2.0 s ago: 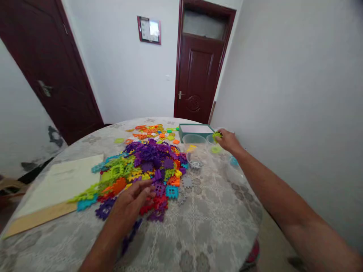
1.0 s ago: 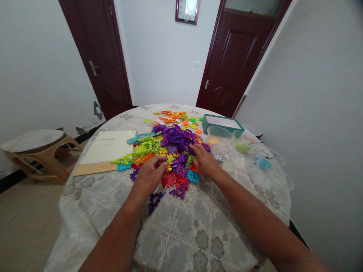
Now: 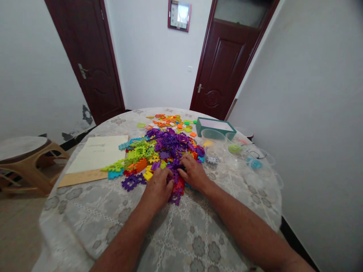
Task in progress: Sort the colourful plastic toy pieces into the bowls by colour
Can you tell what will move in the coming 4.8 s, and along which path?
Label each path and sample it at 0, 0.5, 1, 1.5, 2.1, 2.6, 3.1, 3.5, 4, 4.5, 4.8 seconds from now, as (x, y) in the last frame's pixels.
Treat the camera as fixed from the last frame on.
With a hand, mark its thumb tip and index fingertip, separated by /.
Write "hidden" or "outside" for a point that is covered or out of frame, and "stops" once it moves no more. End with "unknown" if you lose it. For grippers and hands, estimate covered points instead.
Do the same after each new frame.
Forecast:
bunch of purple toy pieces: (178, 165) (177, 167) (190, 160) (174, 170) (190, 162) (189, 161) (177, 169) (197, 150) (210, 121) hidden hidden
left hand: (171, 180)/(173, 178) (164, 172)/(166, 171) (161, 169)/(161, 165) (169, 175)/(172, 166) (167, 181)/(168, 173) (164, 167)/(165, 162) (174, 171)/(173, 170) (172, 173)/(173, 175) (169, 171)/(171, 173) (161, 175)/(165, 173) (167, 180)/(171, 172)
right hand: (179, 170)/(178, 167) (181, 173)/(178, 163) (189, 163)/(189, 161) (175, 175)/(175, 170) (187, 166)/(188, 165) (187, 165)/(187, 163) (177, 174)/(177, 166) (195, 155)/(193, 149) (207, 122)/(210, 120) (191, 145)/(189, 143) (180, 174)/(175, 165)

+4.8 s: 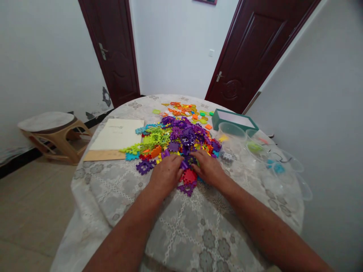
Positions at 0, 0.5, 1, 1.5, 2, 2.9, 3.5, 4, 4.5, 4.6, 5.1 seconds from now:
bunch of purple toy pieces: (192, 160) (208, 154) (199, 164) (209, 155) (203, 161) (204, 160) (197, 163) (233, 116) (230, 117) (229, 117) hidden
dark purple triangular piece: (163, 197) (163, 197) (163, 197) (163, 197) (163, 197) (164, 191) (188, 167) (230, 118) hidden hidden hidden
left hand: (181, 169)/(185, 162) (183, 164)/(186, 161) (191, 167)/(191, 167) (186, 191)/(186, 184) (181, 170)/(174, 173) (159, 197)/(162, 191) (185, 172)/(189, 161) (186, 167)/(190, 164) (180, 162)/(184, 161) (178, 160)/(181, 160) (176, 176)/(180, 171)
right hand: (193, 165)/(189, 155) (202, 157)/(202, 156) (198, 167)/(196, 155) (205, 158)/(203, 154) (199, 164)/(196, 156) (199, 159)/(200, 157) (194, 165)/(195, 160) (228, 114)/(231, 114) unknown

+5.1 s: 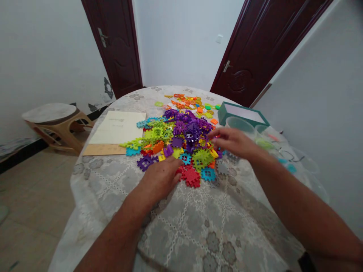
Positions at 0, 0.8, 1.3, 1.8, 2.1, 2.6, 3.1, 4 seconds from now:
red square gear piece: (192, 177) (204, 168) (211, 167) (213, 168) (223, 162) (215, 165) (256, 162) (315, 206)
red square gear piece: hidden (185, 167) (198, 169) (194, 169) (198, 170) (195, 162) (226, 156) hidden
left hand: (179, 174)/(183, 168) (180, 168)/(179, 168) (193, 164)/(194, 167) (201, 169)/(194, 163) (203, 170)/(198, 166) (206, 173)/(203, 164) (202, 166)/(194, 159) (186, 161)/(186, 158)
right hand: (214, 140)/(210, 135) (206, 166)/(204, 167) (206, 164)/(207, 165) (206, 164)/(209, 167) (218, 157)/(213, 162) (203, 167)/(202, 160) (239, 164)/(236, 158) (295, 176)/(292, 168)

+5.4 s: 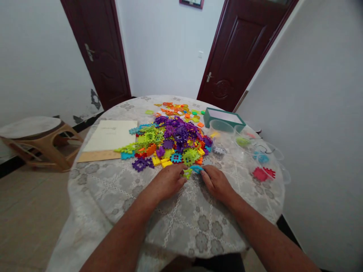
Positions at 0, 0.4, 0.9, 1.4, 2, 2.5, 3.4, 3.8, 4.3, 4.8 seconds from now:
blue square gear piece: (196, 169) (183, 161) (175, 159) (177, 164) (178, 166) (180, 161) (181, 162) (182, 162) (181, 162) (198, 150)
blue square gear piece: (176, 158) (179, 158) (155, 148) (160, 150) (162, 152) (175, 161) (179, 162) (181, 163) (181, 163) (197, 150)
left hand: (185, 180)/(190, 172) (178, 161)/(178, 158) (152, 147)/(150, 152) (157, 149)/(154, 153) (159, 151)/(157, 153) (174, 156)/(173, 158) (184, 161)/(181, 159) (185, 159)/(182, 160) (185, 160)/(181, 164) (180, 157)/(174, 158)
right hand: (202, 173)/(199, 174) (187, 159)/(185, 166) (177, 167)/(177, 164) (178, 171)/(179, 167) (179, 173)/(177, 163) (182, 170)/(178, 155) (184, 160)/(180, 156) (187, 160)/(182, 155) (186, 160)/(181, 156) (205, 147)/(200, 143)

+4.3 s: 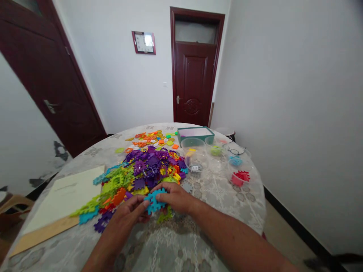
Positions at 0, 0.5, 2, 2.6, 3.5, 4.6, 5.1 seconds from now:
blue square gear piece: (156, 200) (167, 181) (237, 163) stops
blue square gear piece: (153, 202) (165, 183) hidden hidden hidden hidden hidden
grey open-frame toy piece: hidden hidden (180, 211) (176, 217) hidden hidden hidden
yellow ridged toy block: hidden hidden hidden (139, 212) (149, 215) (161, 209) (161, 209)
lime green triangular piece: (84, 209) (84, 209) (84, 209) (84, 209) (84, 209) (88, 224) hidden
dark purple square gear piece: (103, 225) (103, 225) (103, 225) (103, 225) (103, 225) (103, 225) (158, 219)
left hand: (152, 200)/(152, 205) (147, 198)/(146, 200) (147, 202)/(147, 201) (85, 215)/(81, 204) (143, 226)/(135, 208) (116, 224)/(101, 219) (161, 221)/(148, 201)
right hand: (155, 199)/(152, 195) (169, 179)/(166, 175) (238, 146)/(235, 145) (178, 225)/(171, 215) (170, 218)/(164, 204) (174, 208)/(170, 196) (172, 208)/(168, 196)

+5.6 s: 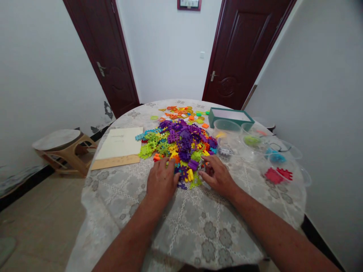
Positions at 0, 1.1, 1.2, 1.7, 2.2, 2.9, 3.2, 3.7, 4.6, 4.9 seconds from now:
grey square gear piece: hidden (213, 165) (212, 165) (191, 176) (197, 176) (227, 151) stops
grey open-frame toy piece: (202, 167) (182, 172) (182, 172) (185, 171) (193, 174) hidden hidden hidden hidden hidden
yellow ridged toy block: (190, 175) (190, 175) (190, 175) (190, 175) (190, 175) (190, 175) (190, 175) (189, 171) (210, 163) (206, 163)
left hand: (178, 173)/(176, 161) (182, 165)/(179, 163) (182, 167)/(180, 163) (192, 177)/(190, 170) (195, 180)/(193, 171) (166, 158)/(164, 157) (177, 171)/(176, 163) (181, 177)/(182, 165) (176, 172)/(177, 163) (172, 173)/(172, 166)
right hand: (202, 172)/(201, 159) (212, 171)/(214, 162) (212, 170)/(213, 160) (192, 189)/(188, 169) (198, 180)/(194, 171) (242, 149)/(237, 142) (202, 174)/(194, 167) (196, 178)/(190, 174) (213, 160)/(212, 163) (211, 162)/(210, 167)

